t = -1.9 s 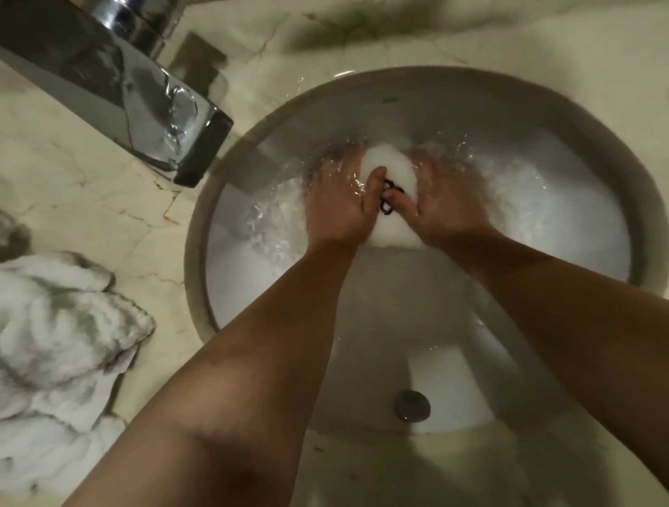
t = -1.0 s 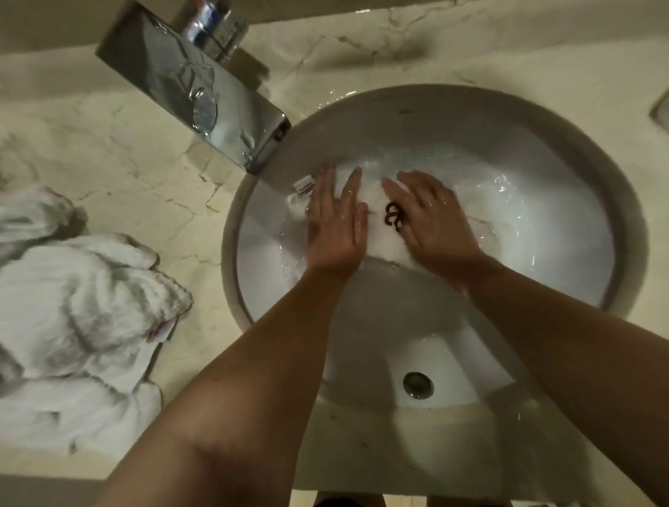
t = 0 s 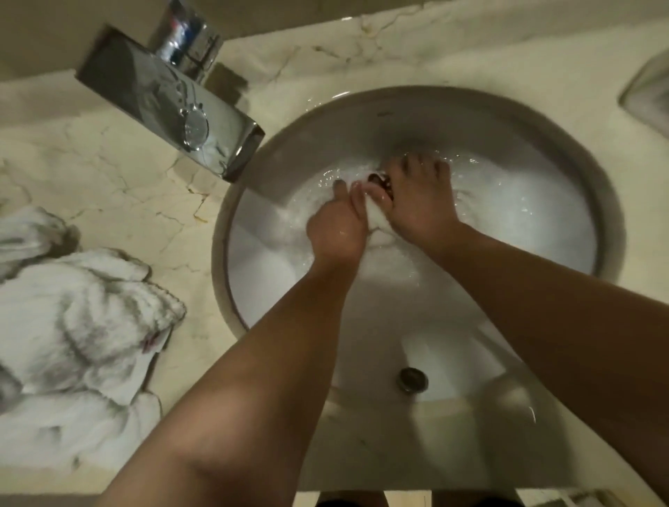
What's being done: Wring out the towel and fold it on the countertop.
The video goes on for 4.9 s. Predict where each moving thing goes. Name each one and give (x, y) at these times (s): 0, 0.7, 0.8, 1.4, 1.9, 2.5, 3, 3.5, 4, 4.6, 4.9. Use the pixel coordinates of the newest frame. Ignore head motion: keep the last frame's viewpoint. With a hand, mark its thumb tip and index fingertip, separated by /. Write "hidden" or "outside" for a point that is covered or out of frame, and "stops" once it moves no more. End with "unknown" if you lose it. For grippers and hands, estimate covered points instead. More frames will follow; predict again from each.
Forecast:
white towel with dark flower emblem: (376, 214) (403, 197) (400, 194) (405, 203) (389, 213) (384, 194) (387, 232) (392, 254) (391, 258) (382, 262) (385, 242)
left hand: (354, 181)/(342, 185) (412, 195)/(386, 170) (410, 189)/(383, 174) (400, 159)/(389, 168) (370, 207)/(365, 175) (358, 159)/(358, 168) (357, 194)/(358, 210) (367, 238)/(366, 223) (363, 270)/(359, 260) (350, 231)/(346, 234) (372, 195)/(367, 200)
right hand: (371, 183)/(392, 167) (413, 202)/(426, 162) (412, 196)/(428, 161) (413, 173)/(420, 159) (386, 214)/(397, 170) (386, 155)/(400, 156) (406, 193)/(426, 160) (417, 229)/(427, 225) (414, 279)/(426, 255) (406, 254)/(407, 248) (394, 240)/(398, 246)

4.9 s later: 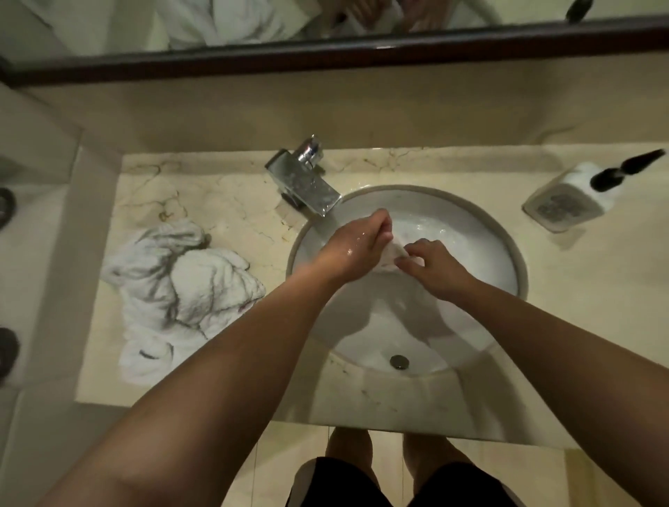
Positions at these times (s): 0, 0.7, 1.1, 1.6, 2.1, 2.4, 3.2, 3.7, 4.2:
white towel with dark flower emblem: (391, 258) (437, 252) (441, 219) (419, 250) (398, 284) (400, 258) (395, 254) (390, 256) (377, 255)
left hand: (388, 232)/(385, 234) (440, 122)/(427, 128) (442, 35)/(436, 46) (367, 160)/(363, 172) (337, 280)/(346, 272) (345, 224)/(346, 209) (385, 232)/(374, 224) (387, 225)/(378, 223) (365, 245)/(363, 228)
right hand: (396, 260)/(398, 263) (469, 227)/(482, 239) (502, 186)/(548, 215) (500, 226)/(521, 246) (463, 265)/(462, 267) (450, 225)/(458, 212) (389, 246)/(406, 227) (392, 236)/(400, 231) (378, 254)/(378, 229)

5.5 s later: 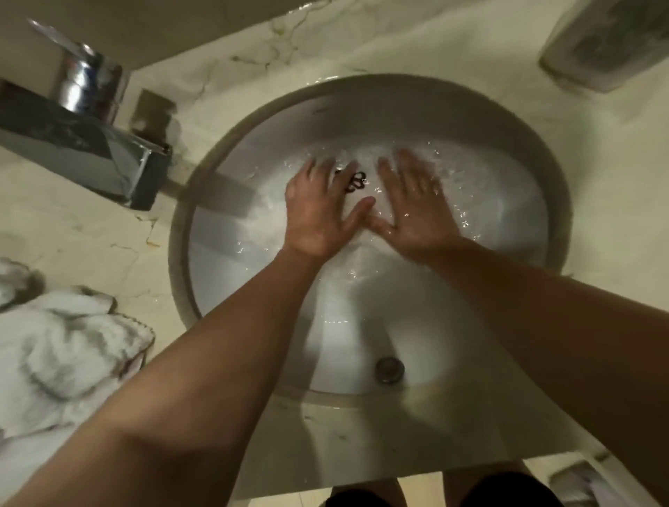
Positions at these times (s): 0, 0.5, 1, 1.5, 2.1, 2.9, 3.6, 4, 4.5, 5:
white towel with dark flower emblem: (366, 199) (353, 189) (358, 188) (357, 187) (358, 205) (332, 193) (345, 203) (341, 190) (341, 205) (351, 254)
left hand: (363, 192)/(346, 163) (334, 160)/(325, 173) (326, 157)/(322, 168) (345, 170)/(333, 168) (338, 167)/(342, 168) (301, 174)/(294, 181) (330, 183)/(303, 169) (308, 158)/(309, 167) (309, 168)/(314, 175) (327, 240)/(326, 223)
right hand: (363, 214)/(384, 158) (355, 166)/(380, 161) (370, 170)/(379, 146) (361, 171)/(379, 158) (378, 181)/(393, 177) (317, 160)/(337, 166) (326, 160)/(332, 159) (335, 152)/(348, 164) (333, 174)/(351, 160) (359, 221)/(379, 214)

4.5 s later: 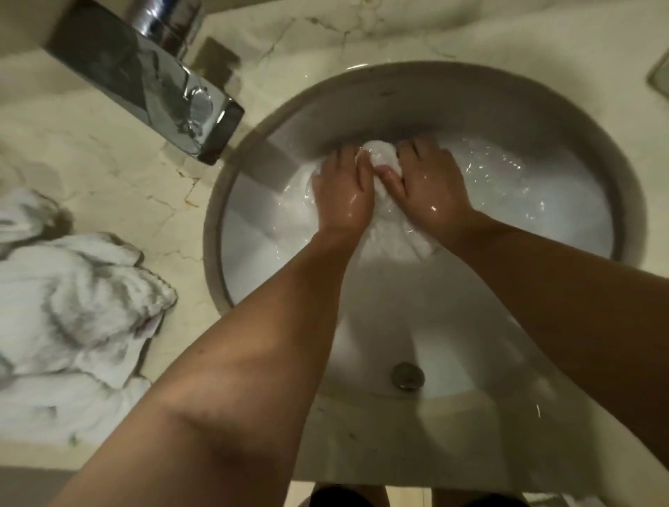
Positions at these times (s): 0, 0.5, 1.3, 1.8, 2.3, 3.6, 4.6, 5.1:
white towel with dark flower emblem: (383, 199) (385, 252) (434, 290) (530, 393) (445, 459) (234, 491) hidden hidden
left hand: (359, 154)/(359, 161) (365, 232)/(364, 214) (391, 243)/(371, 247) (422, 288)/(405, 230) (373, 298)/(357, 312) unknown
right hand: (382, 164)/(401, 153) (401, 218)/(422, 214) (455, 269)/(447, 241) (578, 311)/outside unknown

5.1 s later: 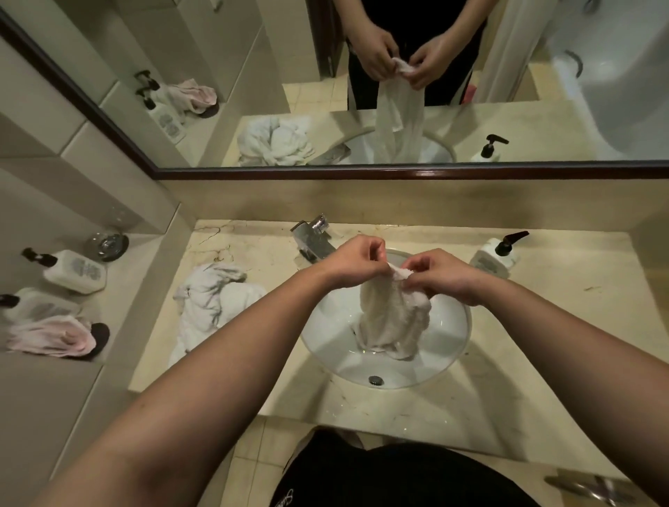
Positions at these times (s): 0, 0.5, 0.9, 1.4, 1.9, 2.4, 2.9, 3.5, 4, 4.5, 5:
white towel with dark flower emblem: (393, 312) (393, 307) (397, 301) (396, 289) (403, 276) (386, 278) (385, 288) (397, 282) (390, 274) (386, 258) (389, 265)
left hand: (389, 268)/(381, 265) (395, 285)/(386, 281) (380, 248)/(387, 246) (375, 228)/(361, 232) (373, 193)/(363, 207) (375, 188)/(363, 202) (364, 260)/(351, 253) (394, 235)/(393, 240) (364, 226)/(362, 222) (367, 277)/(358, 269) (362, 250)/(364, 252)
right hand: (404, 287)/(397, 282) (407, 272)/(400, 267) (415, 267)/(437, 274) (414, 245)/(424, 258) (406, 235)/(437, 255) (427, 287)/(436, 290) (398, 242)/(390, 249) (391, 223)/(404, 258) (388, 227)/(383, 239) (399, 195)/(391, 215) (383, 226)/(392, 243)

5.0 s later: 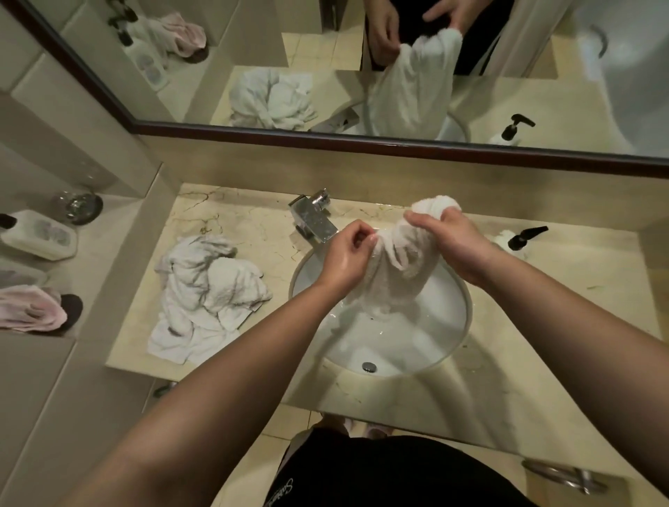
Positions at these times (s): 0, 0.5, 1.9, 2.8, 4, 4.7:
white towel with dark flower emblem: (402, 256) (394, 261) (404, 274) (412, 265) (390, 271) (404, 290)
left hand: (373, 236)/(374, 239) (379, 228)/(381, 226) (371, 222)/(378, 228) (366, 230)/(366, 243) (390, 257)/(388, 228) (393, 260)/(402, 248)
right hand: (403, 213)/(407, 231) (390, 240)/(397, 234) (417, 249)/(421, 244) (427, 212)/(415, 217) (408, 203)/(395, 233) (398, 259)/(406, 256)

